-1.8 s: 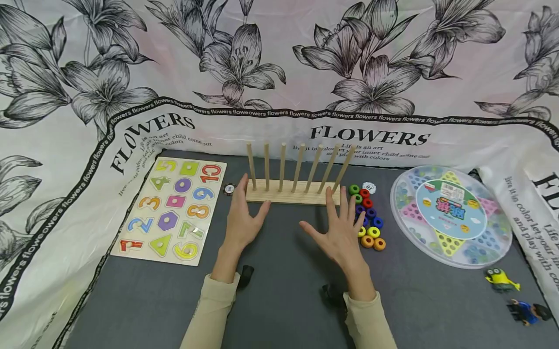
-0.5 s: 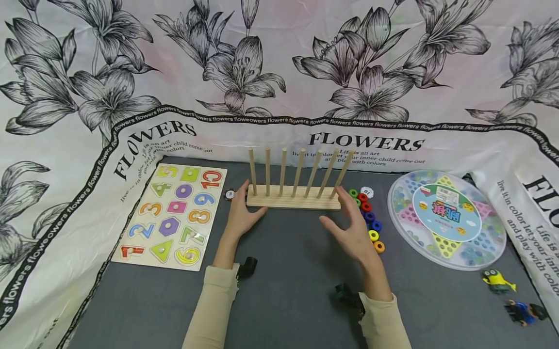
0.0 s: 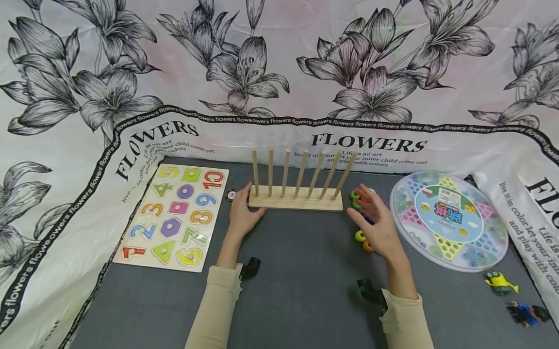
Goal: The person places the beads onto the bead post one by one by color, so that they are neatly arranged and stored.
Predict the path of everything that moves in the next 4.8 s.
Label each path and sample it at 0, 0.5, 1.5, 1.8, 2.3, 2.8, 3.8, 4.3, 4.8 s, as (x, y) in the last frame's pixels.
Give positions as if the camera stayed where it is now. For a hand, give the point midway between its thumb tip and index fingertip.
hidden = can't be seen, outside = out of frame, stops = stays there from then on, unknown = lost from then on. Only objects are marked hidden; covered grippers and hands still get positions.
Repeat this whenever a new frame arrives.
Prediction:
orange ring bead: (381, 248) (381, 248) (381, 248) (381, 247) (382, 236) (337, 197) (256, 150) (252, 146) (252, 153)
right hand: (357, 196) (376, 212) (384, 249) (384, 248) (384, 236) (342, 199) (261, 150) (257, 148) (257, 154)

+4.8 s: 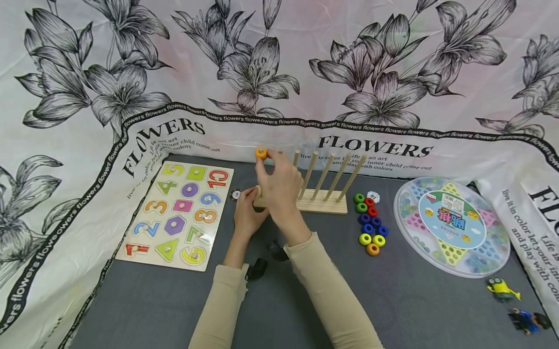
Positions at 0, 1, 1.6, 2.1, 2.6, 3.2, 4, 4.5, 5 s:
orange ring bead: (261, 153) (261, 186) (262, 195) stops
orange ring bead: (373, 249) (373, 249) (373, 249) (373, 249) (373, 249) (372, 249) (368, 233) (334, 194) (271, 157)
right hand: (266, 154) (273, 191) (277, 197) (311, 200) (366, 214) (379, 247) (371, 231) (338, 194) (276, 158)

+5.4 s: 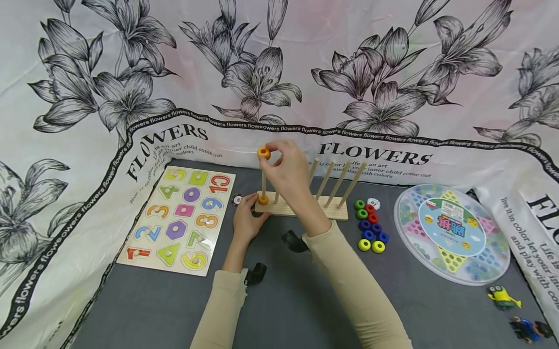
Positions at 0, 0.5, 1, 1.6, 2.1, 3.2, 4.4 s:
orange ring bead: (264, 153) (263, 161) (263, 176) (263, 196) stops
yellow ring bead: (378, 246) (378, 246) (378, 246) (378, 246) (378, 246) (379, 245) (337, 191)
right hand: (267, 152) (268, 159) (268, 179) (271, 198) (326, 210) (383, 247) (344, 193)

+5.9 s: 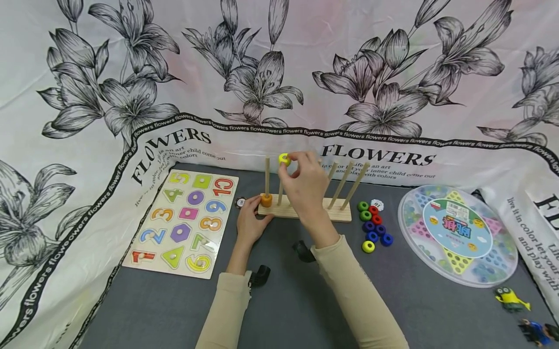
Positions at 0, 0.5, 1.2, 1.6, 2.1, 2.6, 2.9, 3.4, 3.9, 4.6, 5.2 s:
yellow ring bead: (284, 158) (281, 182) (279, 203) stops
yellow ring bead: (369, 246) (369, 246) (369, 246) (369, 246) (368, 245) (359, 230) (338, 209) (304, 187) (285, 160) (284, 157) (282, 178)
right hand: (290, 160) (287, 182) (320, 211) (374, 233) (374, 246) (363, 230) (342, 210) (309, 187) (290, 161) (288, 157) (286, 179)

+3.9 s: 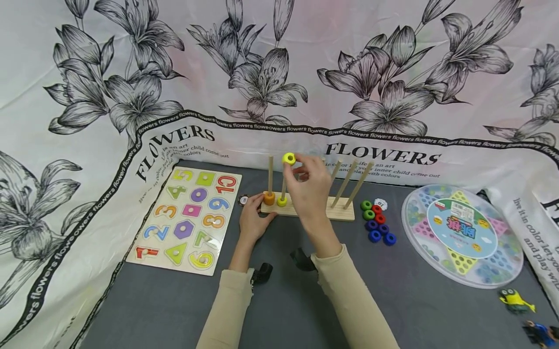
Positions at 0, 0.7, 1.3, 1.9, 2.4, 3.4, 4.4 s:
yellow ring bead: (289, 158) (287, 155) (285, 176) (282, 197) stops
blue ring bead: (390, 238) (390, 238) (390, 238) (390, 238) (390, 238) (390, 237) (318, 172)
right hand: (294, 159) (292, 156) (290, 178) (291, 204) (342, 213) (393, 238) (324, 175)

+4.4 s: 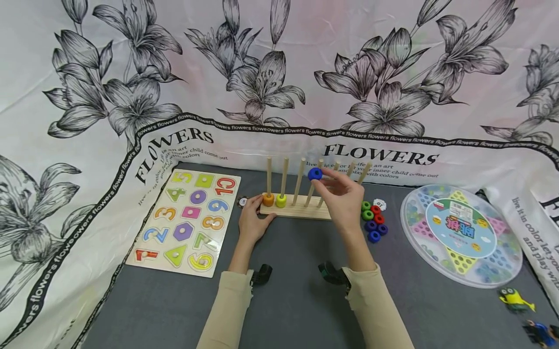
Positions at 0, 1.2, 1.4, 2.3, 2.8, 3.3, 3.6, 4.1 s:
blue ring bead: (315, 174) (299, 174) (297, 184) (294, 203) stops
blue ring bead: (374, 237) (374, 237) (374, 237) (374, 237) (374, 236) (375, 236) (374, 235) (357, 213)
right hand: (322, 176) (304, 176) (302, 184) (304, 202) (355, 216) (379, 236) (378, 235) (360, 211)

